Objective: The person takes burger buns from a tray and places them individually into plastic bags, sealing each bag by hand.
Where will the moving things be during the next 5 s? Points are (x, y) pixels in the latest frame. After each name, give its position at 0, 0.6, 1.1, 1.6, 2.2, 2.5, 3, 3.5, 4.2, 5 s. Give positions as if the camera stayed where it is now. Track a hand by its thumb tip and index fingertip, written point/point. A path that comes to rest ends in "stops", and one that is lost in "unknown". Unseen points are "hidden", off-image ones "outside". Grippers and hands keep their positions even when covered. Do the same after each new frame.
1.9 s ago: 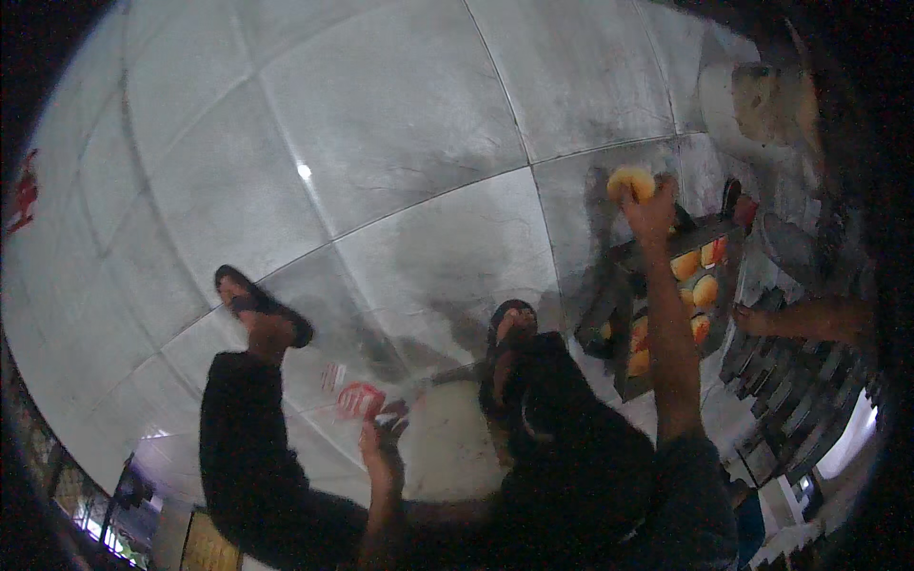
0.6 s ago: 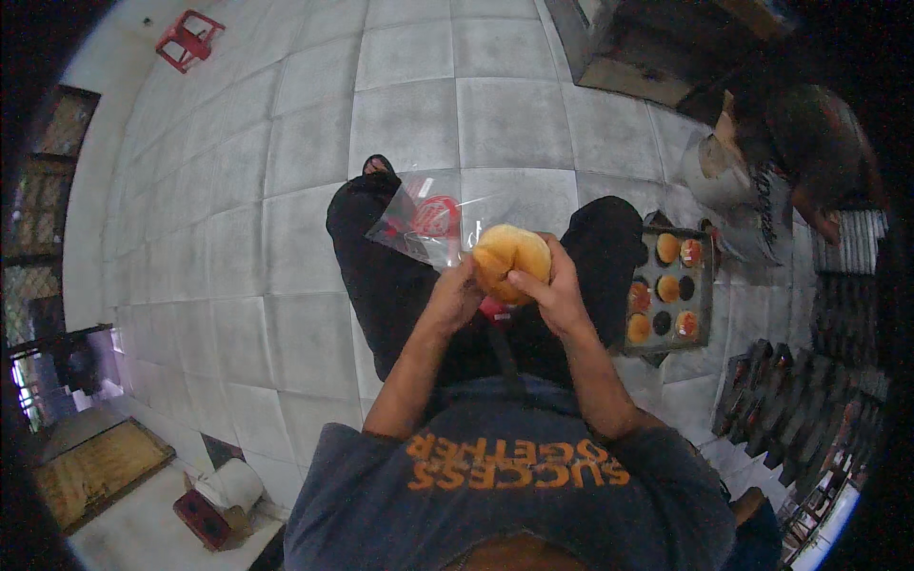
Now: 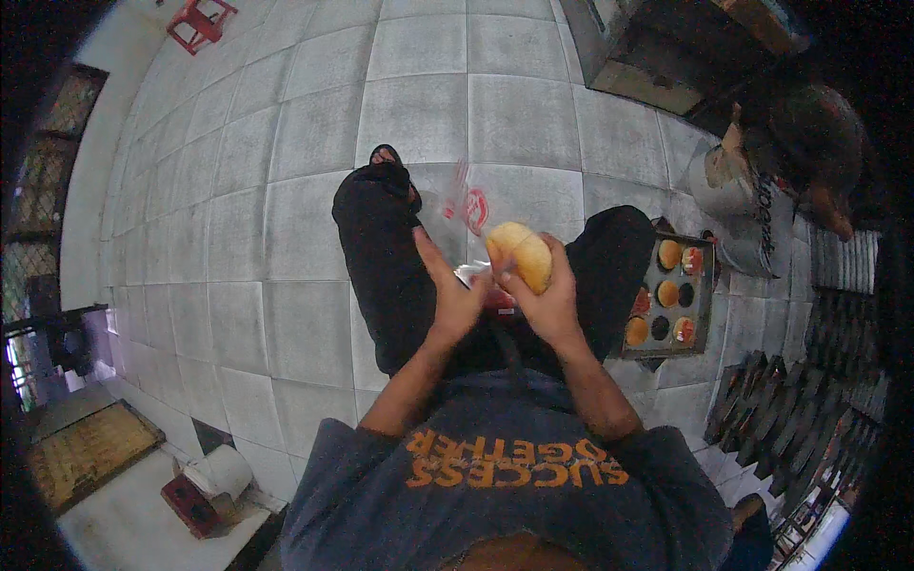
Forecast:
golden burger bun: (520, 257) (465, 247) (387, 211) (400, 212) (387, 254) (421, 298) (392, 270) (495, 273) hidden hidden
clear plastic bag with red logo: (468, 214) (462, 244) (389, 218) (395, 225) (385, 268) (416, 300) (395, 268) (498, 272) hidden hidden
left hand: (479, 266)/(463, 236) (456, 259)/(443, 223) (343, 216)/(382, 188) (339, 214)/(371, 184) (347, 287)/(361, 251) (375, 292)/(374, 286) (361, 297)/(367, 306) (332, 364)/(320, 343) (484, 295)/(480, 284) (482, 293)/(481, 287)
right hand: (508, 272)/(527, 238) (482, 280)/(476, 246) (451, 342)/(449, 335) (502, 273)/(495, 282) (412, 312)/(400, 291) (438, 286)/(441, 283) (433, 269)/(444, 274) (508, 301)/(508, 261) (520, 254)/(521, 235) (496, 293)/(499, 290)

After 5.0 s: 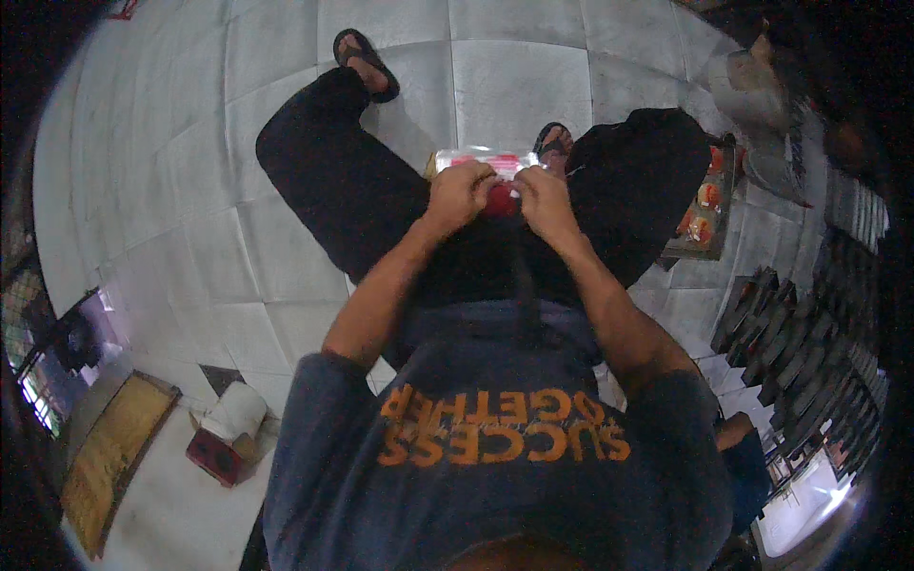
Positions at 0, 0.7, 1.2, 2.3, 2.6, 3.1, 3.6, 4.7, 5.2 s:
golden burger bun: (693, 198) (693, 198) (691, 188) (698, 170) (664, 97) (569, 116) (503, 122) (448, 86) (463, 30)
clear plastic bag with red logo: (493, 177) (419, 181) (364, 204) (419, 127) (529, 18) (492, 64) (476, 111) (458, 110) (466, 58)
left hand: (498, 181)/(496, 174) (394, 150)/(402, 149) (347, 161)/(360, 175) (398, 91)/(406, 106) (526, 11)/(526, 16) (491, 86)/(480, 80) (527, 183)/(533, 137) (355, 69)/(417, 50) (377, 35)/(461, 23)
right hand: (516, 183)/(520, 178) (638, 83)/(625, 64) (677, 163)/(673, 163) (708, 167)/(711, 166) (691, 103)/(685, 76) (557, 129)/(588, 99) (514, 172)/(507, 127) (519, 194)/(524, 186) (488, 152)/(496, 150)

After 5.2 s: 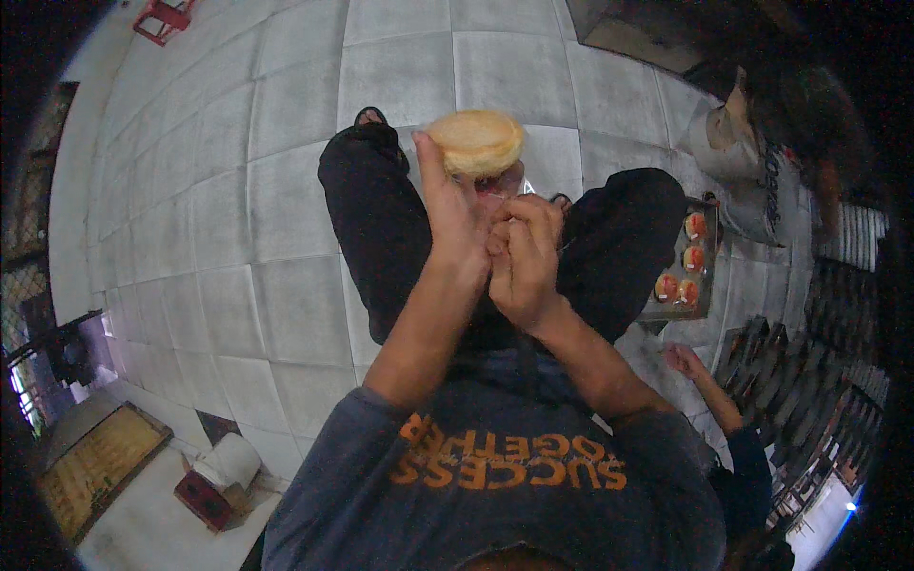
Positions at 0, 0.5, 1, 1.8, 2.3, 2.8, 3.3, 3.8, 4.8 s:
golden burger bun: (474, 143) (435, 117) (431, 121) (432, 128) (425, 132) (422, 127) (436, 116) (455, 121) (436, 134)
clear plastic bag with red logo: (474, 160) (438, 135) (435, 134) (434, 142) (429, 147) (424, 142) (441, 132) (458, 135) (440, 151)
left hand: (407, 137)/(470, 126) (383, 123)/(423, 104) (380, 124)/(421, 106) (386, 133)/(417, 117) (379, 135)/(409, 116) (379, 132)/(418, 118) (389, 120)/(427, 105) (413, 119)/(443, 113) (391, 137)/(429, 120)
right hand: (490, 237)/(496, 236) (467, 225)/(471, 222) (453, 226)/(459, 218) (479, 225)/(482, 213) (473, 239)/(476, 224) (461, 232)/(461, 213) (474, 224)/(472, 204) (487, 229)/(489, 212) (469, 258)/(472, 242)

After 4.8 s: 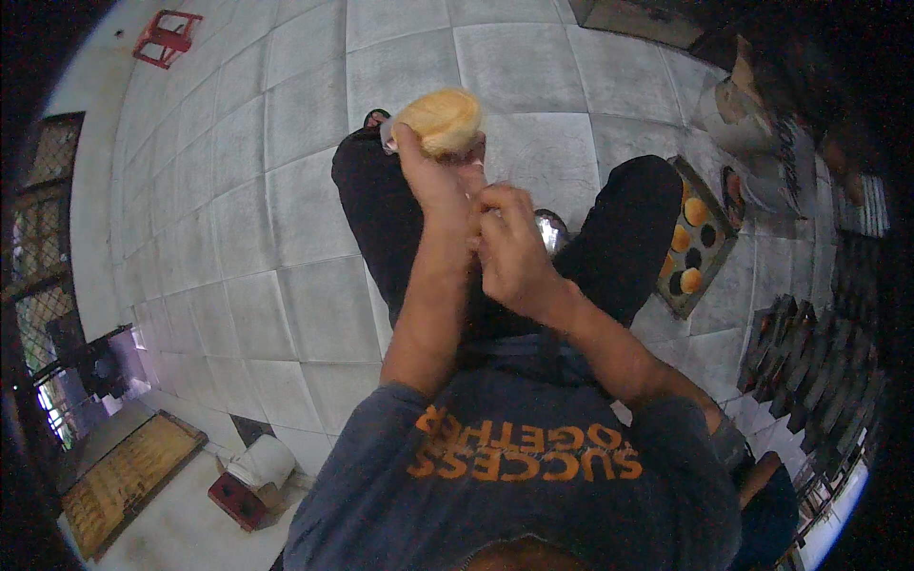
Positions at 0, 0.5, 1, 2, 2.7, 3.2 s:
golden burger bun: (437, 123) (468, 92) (439, 84) (403, 127) (402, 116) (382, 104)
clear plastic bag with red logo: (440, 138) (470, 121) (442, 119) (407, 150) (402, 154) (387, 136)
left hand: (392, 130)/(429, 111) (400, 121)/(460, 89) (376, 124)/(436, 85) (349, 155)/(397, 115) (326, 149)/(385, 98) (308, 149)/(367, 85)
right hand: (477, 240)/(478, 223) (480, 212)/(476, 186) (461, 204)/(453, 188) (450, 229)/(448, 222) (475, 257)/(451, 234) (444, 227)/(431, 202)

